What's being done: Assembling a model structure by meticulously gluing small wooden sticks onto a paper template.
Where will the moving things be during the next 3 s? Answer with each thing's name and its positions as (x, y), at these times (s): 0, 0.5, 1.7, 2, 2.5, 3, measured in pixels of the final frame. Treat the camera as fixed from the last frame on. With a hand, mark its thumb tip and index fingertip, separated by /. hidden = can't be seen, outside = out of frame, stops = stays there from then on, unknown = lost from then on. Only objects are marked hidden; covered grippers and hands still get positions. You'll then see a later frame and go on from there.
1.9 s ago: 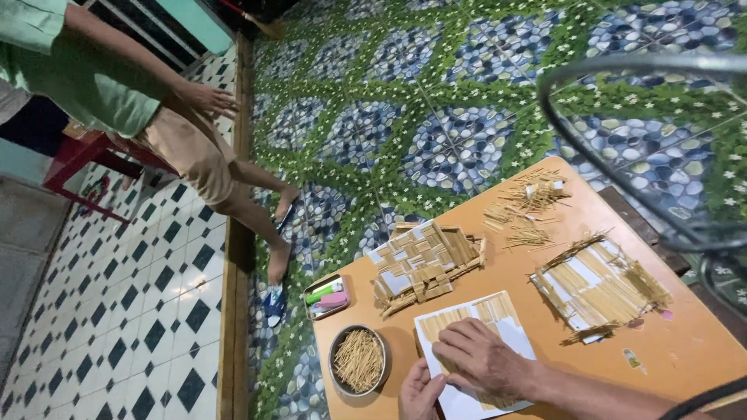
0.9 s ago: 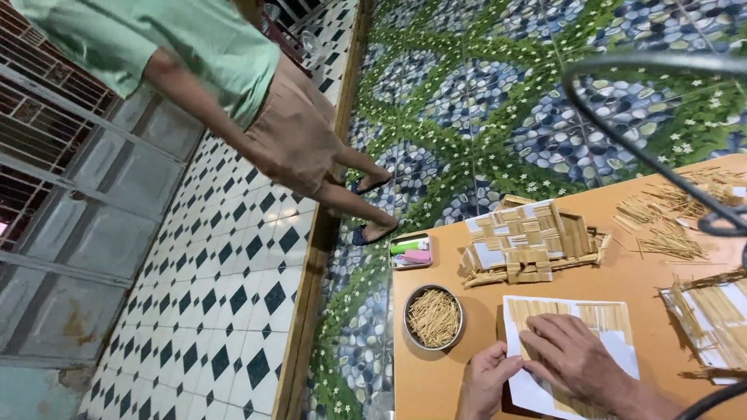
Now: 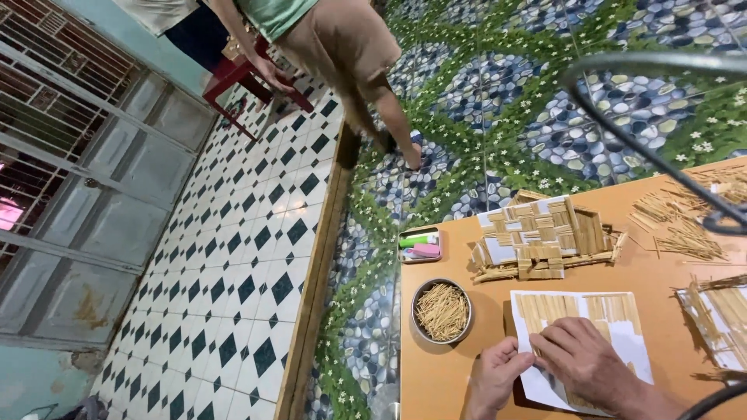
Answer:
white paper sheet with glued sticks: (579, 350) (580, 350) (585, 347) (575, 343) (570, 338) (565, 337)
left hand: (532, 355)/(524, 365) (534, 356)/(533, 362) (536, 364)/(539, 355) (536, 359)/(540, 341) (531, 357)/(533, 338) (526, 357)/(522, 332)
right hand: (534, 353)/(534, 342) (536, 357)/(533, 342) (551, 347)/(559, 357) (539, 354)/(553, 348) (549, 353)/(556, 349) (552, 334)/(555, 331)

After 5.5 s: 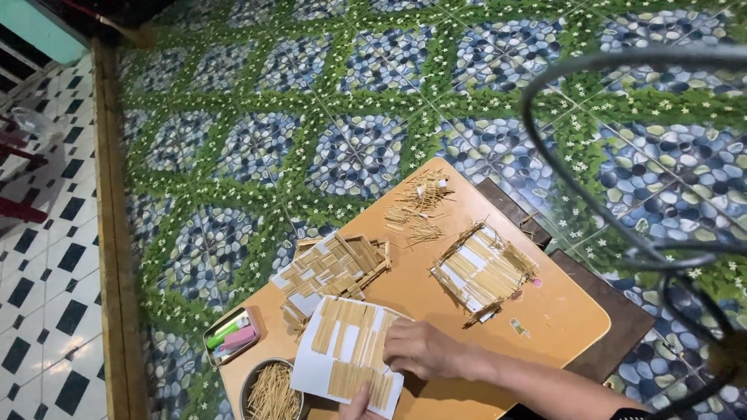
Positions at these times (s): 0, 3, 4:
white paper sheet with glued sticks: (353, 356) (367, 356) (353, 359)
left hand: (363, 383)/(359, 380) (386, 381)/(385, 380) (364, 385)/(352, 362)

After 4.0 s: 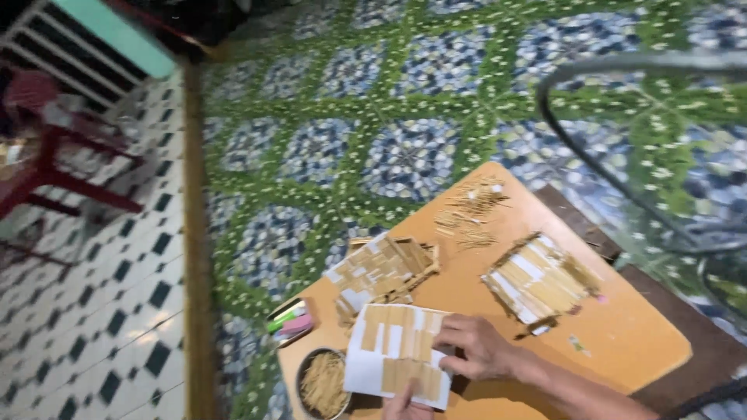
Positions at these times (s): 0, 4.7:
left hand: (408, 380)/(397, 357) (421, 403)/(410, 389)
right hand: (437, 358)/(440, 350) (450, 363)/(457, 369)

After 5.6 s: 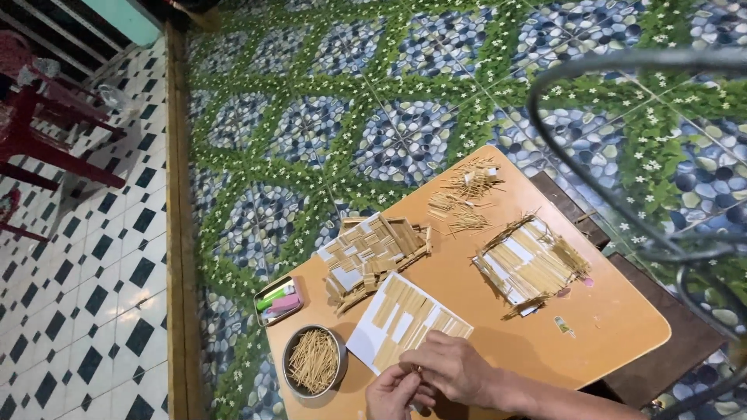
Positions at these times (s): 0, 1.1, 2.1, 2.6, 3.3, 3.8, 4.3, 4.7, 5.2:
white paper sheet with glued sticks: (407, 331) (403, 340) (406, 314) (406, 319) (390, 319) (389, 332) (384, 326) (391, 326) (402, 331)
left hand: (418, 375)/(422, 369) (396, 360)/(375, 342) (403, 358)/(345, 340) (392, 364)/(366, 337) (379, 364)/(364, 338) (375, 368)/(356, 348) (374, 365)/(350, 341) (389, 364)/(349, 340) (394, 363)/(376, 345)
right hand: (411, 368)/(404, 363) (439, 321)/(423, 302) (430, 269)/(428, 271) (427, 278)/(426, 272) (432, 288)/(423, 258) (430, 298)/(419, 290) (424, 295)/(419, 295) (426, 289)/(420, 290) (429, 296)/(425, 299)

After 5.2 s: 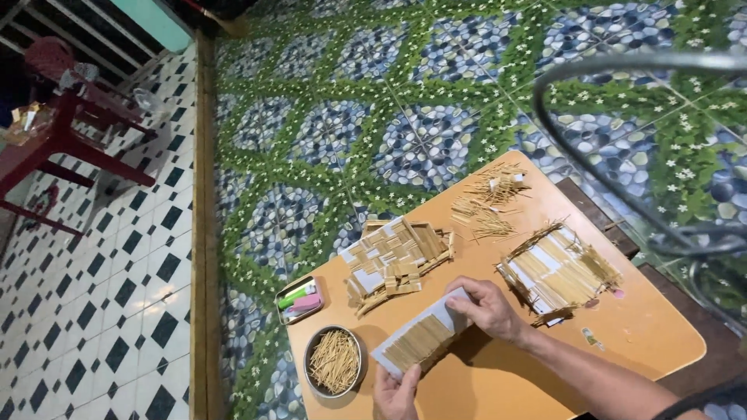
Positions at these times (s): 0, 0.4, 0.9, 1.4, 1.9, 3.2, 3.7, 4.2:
white paper sheet with glued sticks: (424, 336) (417, 335) (442, 333) (455, 335) (449, 333) (465, 340) (467, 343) (458, 343)
left hand: (415, 368)/(396, 348) (407, 367)/(379, 344) (415, 361)/(394, 332) (424, 358)/(402, 329) (423, 360)/(404, 331) (432, 362)/(428, 350) (434, 362)/(429, 345) (429, 363)/(417, 335)
right hand: (453, 301)/(448, 304) (448, 304)/(452, 269) (426, 374)/(419, 349) (425, 353)/(429, 351) (431, 334)/(433, 332) (430, 345)/(429, 341) (428, 343)/(434, 340) (434, 354)/(420, 312)

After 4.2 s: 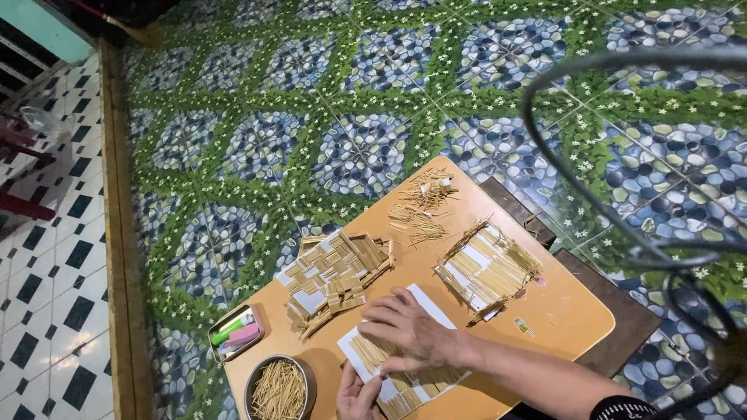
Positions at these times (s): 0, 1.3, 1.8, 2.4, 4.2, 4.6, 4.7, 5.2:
white paper sheet with glued sticks: (404, 352) (400, 364) (405, 367) (399, 370) hidden (414, 347) stops
stick panel with twig border: (487, 272) (487, 272) (487, 272) (487, 272) (487, 272) (509, 264) (511, 267) (510, 280)
left hand: (378, 377)/(364, 350) (368, 373)/(349, 353) (377, 372)/(364, 354) (372, 371)/(365, 354) unknown
right hand: (378, 371)/(362, 329) (379, 342)/(370, 315) (380, 337)/(365, 315) (377, 348)/(364, 320) (456, 312)/(439, 299) (500, 284)/(472, 270) (498, 286)/(473, 273) (498, 297)/(477, 287)

